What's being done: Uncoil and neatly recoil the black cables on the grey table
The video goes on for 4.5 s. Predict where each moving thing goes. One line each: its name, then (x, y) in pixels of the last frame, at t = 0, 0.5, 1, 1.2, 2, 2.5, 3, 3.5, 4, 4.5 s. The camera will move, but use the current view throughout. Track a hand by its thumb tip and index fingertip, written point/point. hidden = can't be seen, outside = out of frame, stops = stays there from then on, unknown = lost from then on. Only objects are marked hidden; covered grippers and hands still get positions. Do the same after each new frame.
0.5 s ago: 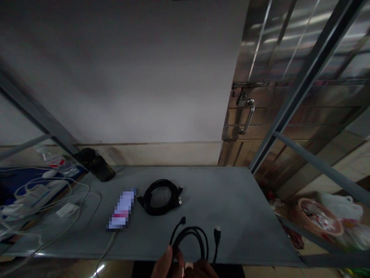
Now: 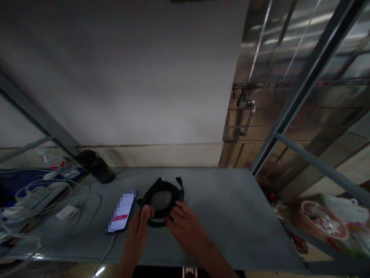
black cable: (160, 201) (160, 198) (217, 203) (229, 204) (231, 201) stops
black cable: (162, 201) (159, 198) (217, 203) (229, 205) (232, 204) (226, 204) (233, 204) stops
thick black cable coil: (160, 202) (160, 200) (217, 205) (229, 207) (230, 204) stops
right hand: (166, 225)/(167, 224) (159, 216)/(161, 211) (214, 224)/(218, 216) (234, 230)/(240, 213) (257, 230)/(261, 217) (230, 224)/(220, 207) (247, 225)/(236, 211) (236, 230)/(234, 212) (258, 235)/(266, 225) (260, 234)/(265, 230)

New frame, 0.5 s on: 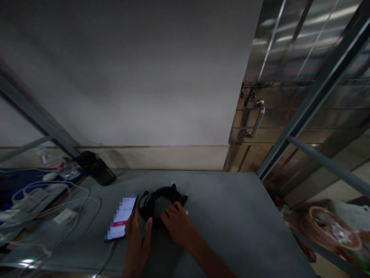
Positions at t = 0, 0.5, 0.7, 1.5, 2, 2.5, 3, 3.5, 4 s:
black cable: (162, 204) (224, 211) (238, 214) (240, 211) stops
black cable: (161, 203) (223, 210) (236, 213) (239, 212) (234, 212) (241, 212) stops
thick black cable coil: (162, 206) (224, 213) (237, 216) (239, 214) stops
right hand: (161, 223)/(163, 218) (220, 233)/(225, 224) (243, 241)/(249, 222) (269, 243)/(273, 228) (238, 235)/(227, 216) (257, 236)/(245, 221) (245, 241)/(242, 223) (270, 249)/(278, 237) (272, 248)/(277, 243)

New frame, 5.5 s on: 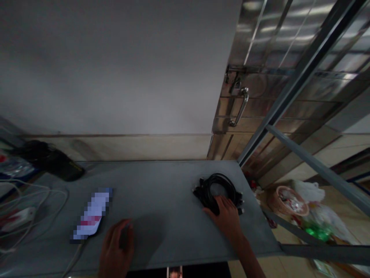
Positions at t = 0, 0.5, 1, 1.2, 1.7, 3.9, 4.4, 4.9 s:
black cable: (220, 192) (220, 192) (230, 181) (237, 181) (227, 187) (183, 246) (159, 249) (164, 229)
left hand: (131, 228)/(130, 222) (130, 230)/(129, 223) (130, 231)/(129, 224) (130, 231)/(129, 224) (130, 232)/(129, 224) (83, 250)/(100, 229) (137, 255)/(153, 249) (153, 245)/(142, 224)
right hand: (205, 207)/(212, 198) (210, 207)/(213, 198) (236, 183)/(230, 185) (254, 181)/(241, 179) (236, 184)/(229, 176) unknown

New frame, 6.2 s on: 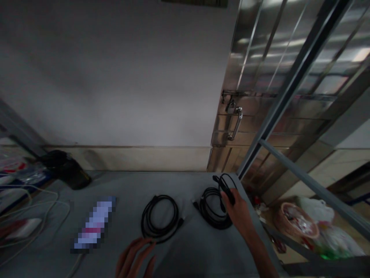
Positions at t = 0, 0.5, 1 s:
black cable: (226, 188) (221, 197) (218, 202)
right hand: (223, 192)/(225, 194) (215, 203)/(212, 200) (213, 213)/(207, 206)

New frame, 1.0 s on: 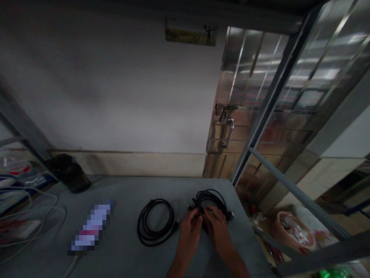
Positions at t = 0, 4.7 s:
black cable: (210, 205) (150, 239)
left hand: (201, 215)/(202, 209) (126, 261)/(134, 261)
right hand: (206, 215)/(201, 209) outside/(142, 263)

